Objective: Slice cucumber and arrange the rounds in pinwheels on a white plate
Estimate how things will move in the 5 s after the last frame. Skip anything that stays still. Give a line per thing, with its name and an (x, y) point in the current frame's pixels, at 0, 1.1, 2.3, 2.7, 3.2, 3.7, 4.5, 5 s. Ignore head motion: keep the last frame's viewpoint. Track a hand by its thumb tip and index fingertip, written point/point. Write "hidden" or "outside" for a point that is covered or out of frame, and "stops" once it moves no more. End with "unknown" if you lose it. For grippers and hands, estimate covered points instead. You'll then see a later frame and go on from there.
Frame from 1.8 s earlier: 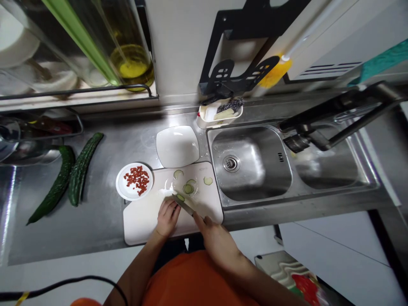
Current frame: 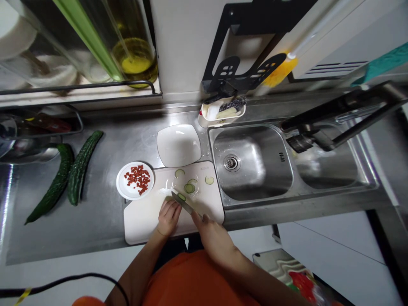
kitchen knife: (183, 203) (180, 198) (178, 194) (185, 195) (188, 208) (188, 207) (186, 205) (183, 202)
right hand: (207, 224)/(193, 213) (200, 215)/(190, 207) (196, 210)/(189, 206) (206, 215)/(194, 207) (212, 227)/(199, 217) (212, 227)/(198, 217) (210, 223)/(198, 217) (207, 222)/(195, 215)

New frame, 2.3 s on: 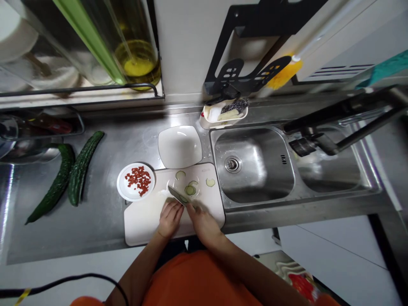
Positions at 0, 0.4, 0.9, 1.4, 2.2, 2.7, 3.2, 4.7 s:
kitchen knife: (178, 196) (186, 197) (189, 210) (189, 209) (187, 207) (184, 205) (182, 202) (180, 195)
right hand: (197, 213)/(189, 208) (207, 218)/(195, 209) (213, 230)/(200, 220) (213, 230)/(199, 219) (211, 226)/(199, 220) (208, 225)/(196, 217) (204, 222)/(194, 215) (199, 213)/(188, 203)

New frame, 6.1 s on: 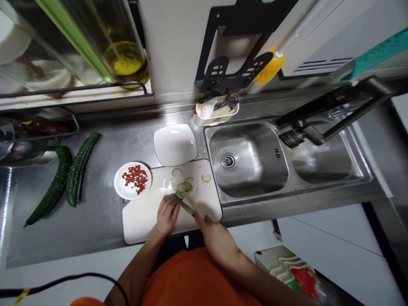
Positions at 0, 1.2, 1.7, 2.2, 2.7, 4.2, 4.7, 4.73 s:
kitchen knife: (186, 207) (185, 205) (183, 203) (182, 203) (180, 201) stops
right hand: (210, 225)/(196, 214) (208, 223)/(195, 213) (206, 221)/(193, 213) (204, 219)/(191, 210) (201, 216)/(189, 207) (200, 216)/(191, 209) stops

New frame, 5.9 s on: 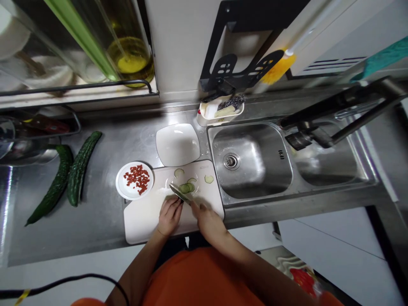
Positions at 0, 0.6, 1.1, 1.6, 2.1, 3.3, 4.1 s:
kitchen knife: (182, 195) (188, 207) (188, 208) (186, 206) (184, 203) stops
right hand: (202, 212)/(191, 203) (212, 227)/(199, 216) (211, 226)/(199, 217) (210, 222)/(197, 215) (208, 221)/(195, 213) stops

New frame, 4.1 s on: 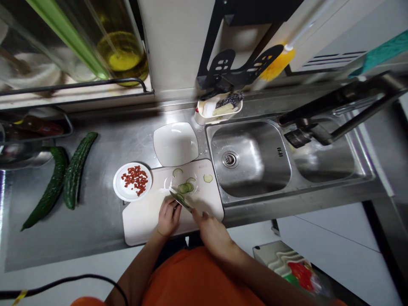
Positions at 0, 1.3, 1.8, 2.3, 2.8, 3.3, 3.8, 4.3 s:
kitchen knife: (182, 201) (180, 199) (179, 199) (178, 197) (176, 194) (178, 194) (183, 191) (194, 203)
left hand: (179, 206)/(179, 202) (178, 206)/(180, 203) (178, 206)/(180, 203) (178, 206)/(179, 203) (178, 206)/(180, 202) (178, 205)/(179, 200) (184, 207)/(185, 199) (185, 200)/(186, 190)
right hand: (205, 220)/(193, 211) (201, 217)/(191, 210) (199, 215)/(190, 209) (198, 214)/(188, 205) (195, 210)/(187, 204) (200, 211)/(189, 201) (203, 208)/(196, 195) (207, 217)/(196, 204)

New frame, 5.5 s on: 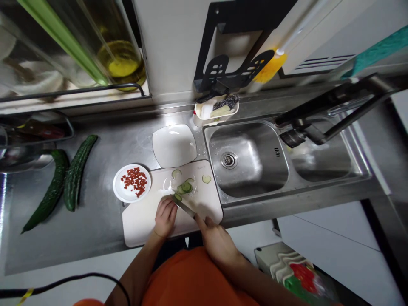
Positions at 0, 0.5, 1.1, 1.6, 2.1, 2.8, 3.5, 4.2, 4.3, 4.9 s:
kitchen knife: (186, 208) (186, 208) (186, 208) (182, 206) (180, 203) (177, 201) (175, 197) (173, 194) (174, 194) (183, 204)
right hand: (210, 228)/(196, 218) (210, 230)/(196, 217) (209, 228)/(195, 217) (206, 224)/(194, 215) (203, 221)/(192, 215) (199, 217)/(189, 212) (194, 212)/(185, 205) (192, 209)/(185, 205) (192, 209)/(185, 205) (206, 223)/(195, 216)

